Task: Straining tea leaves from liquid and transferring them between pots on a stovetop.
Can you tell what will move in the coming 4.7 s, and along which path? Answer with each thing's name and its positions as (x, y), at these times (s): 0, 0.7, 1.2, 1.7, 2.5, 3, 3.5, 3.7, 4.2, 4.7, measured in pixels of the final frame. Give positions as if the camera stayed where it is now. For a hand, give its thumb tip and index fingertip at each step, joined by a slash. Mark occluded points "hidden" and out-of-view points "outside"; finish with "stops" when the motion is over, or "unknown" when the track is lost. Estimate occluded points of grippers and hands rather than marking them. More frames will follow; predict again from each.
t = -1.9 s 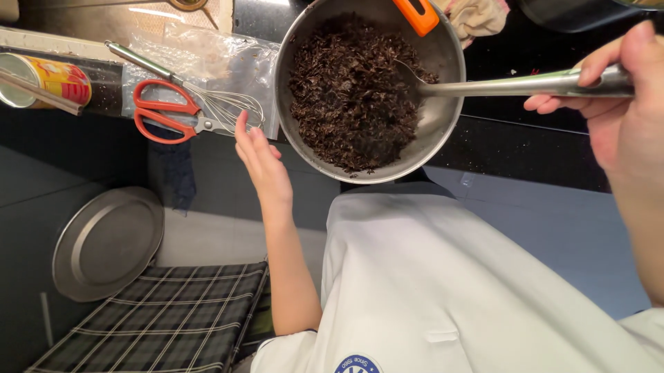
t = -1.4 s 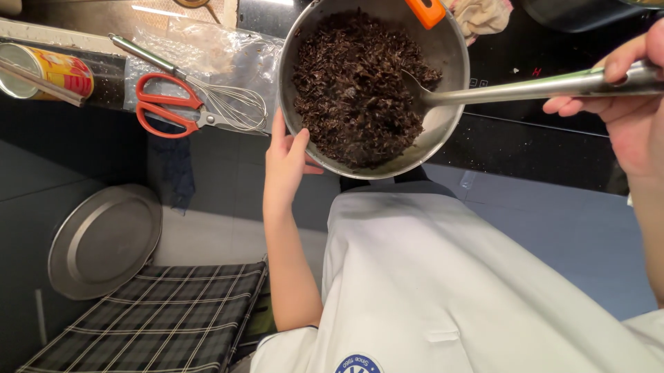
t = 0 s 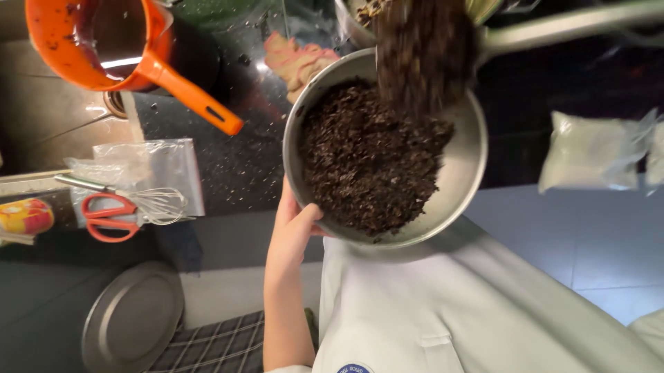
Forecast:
steel mixing bowl: (385, 147) (390, 147) (371, 150) (357, 146) (357, 153) (360, 148) (419, 36) outside outside outside
long metal ladle: (529, 35) (532, 19) (561, 13) (504, 67) (453, 119) (466, 120) (566, 8) outside outside outside
heap of wet dark tea leaves: (371, 157) (376, 154) (358, 158) (343, 156) (338, 168) (342, 161) (391, 53) outside outside outside
left hand: (318, 212)/(302, 156) (330, 215)/(312, 164) (312, 216)/(298, 164) (299, 213)/(280, 157) (295, 211)/(277, 149) (287, 216)/(266, 151) (303, 100)/outside (334, 38)/outside outside outside
right hand: (645, 92)/(646, 82) (542, 77)/(548, 61) (600, 43)/(574, 53) (624, 140)/(576, 150) (514, 77)/(501, 119) (562, 75)/(541, 120) outside outside outside (567, 17)/(560, 28)

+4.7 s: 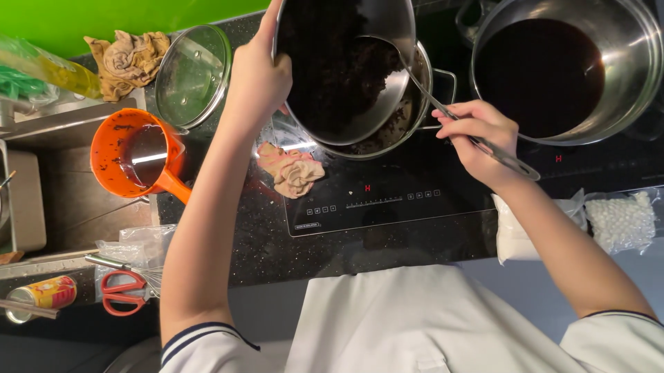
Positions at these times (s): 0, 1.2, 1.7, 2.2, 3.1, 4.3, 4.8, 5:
steel mixing bowl: (344, 60) (354, 59) (362, 51) (369, 50) (385, 48) hidden hidden hidden
long metal ladle: (436, 104) (431, 127) (432, 131) (437, 127) (409, 121) (414, 124) (413, 138) (417, 144)
heap of wet dark tea leaves: (332, 73) (338, 84) (341, 91) (340, 114) stops
left hand: (280, 61)/outside (304, 37)/(309, 32) (310, 40)/(319, 32) unknown
right hand: (447, 122)/(442, 131) (445, 155)/(439, 160) (444, 161)/(440, 167) (452, 165)/(447, 171) (410, 158)/(408, 162) (413, 157)/(409, 162) (416, 175)/(414, 180) (424, 188)/(421, 193)

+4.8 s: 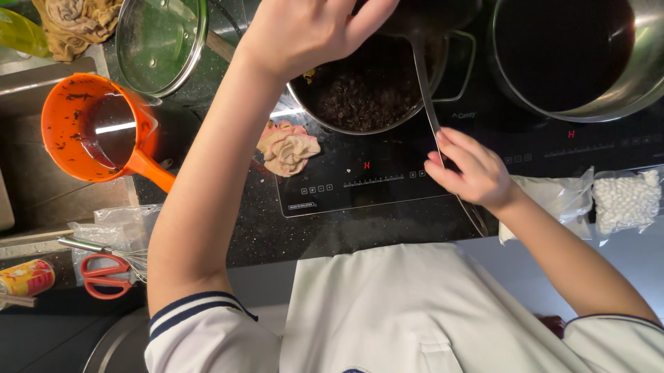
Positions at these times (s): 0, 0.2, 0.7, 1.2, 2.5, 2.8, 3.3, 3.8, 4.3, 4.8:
steel mixing bowl: hidden hidden (417, 8) outside outside outside outside outside outside outside
long metal ladle: (430, 109) (434, 116) (445, 104) (418, 110) (400, 110) (397, 94) (387, 119) (407, 95) (419, 89) (405, 114)
right hand: (431, 151)/(429, 157) (439, 166)/(436, 172) (439, 138)/(436, 146) (426, 157)/(425, 159) (407, 163)/(409, 161) (401, 139)/(399, 140) (400, 158)/(400, 160) (415, 142)/(411, 146) (420, 137)/(416, 142) (418, 166)/(420, 170)

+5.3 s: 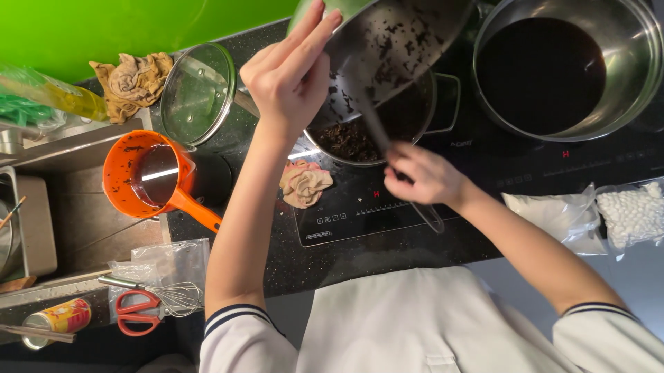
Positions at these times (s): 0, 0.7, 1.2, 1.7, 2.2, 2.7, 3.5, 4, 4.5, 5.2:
steel mixing bowl: (382, 47) (382, 47) (380, 49) (370, 52) (376, 55) (367, 43) (372, 21) (367, 28) (360, 41) (349, 66)
long metal ladle: (378, 133) (382, 136) (411, 125) (407, 146) (388, 150) (414, 133) (417, 116) (415, 141) (381, 130) (408, 99)
left hand: (312, 45)/(332, 14) (310, 47)/(328, 18) (320, 61)/(345, 31) (315, 59)/(335, 29) (322, 66)/(353, 35) (322, 65)/(354, 35) (334, 71)/(360, 47) (307, 62)/(328, 27) (285, 68)/(298, 23) (270, 41)/(291, 2)
right hand: (392, 166)/(391, 172) (403, 173)/(405, 179) (421, 174)/(421, 181) (431, 189)/(432, 196) (406, 191)/(408, 197) (425, 178)/(427, 172) (420, 161)/(422, 159) (425, 193)/(426, 192) (396, 172)/(396, 175) (467, 99)/(440, 101)

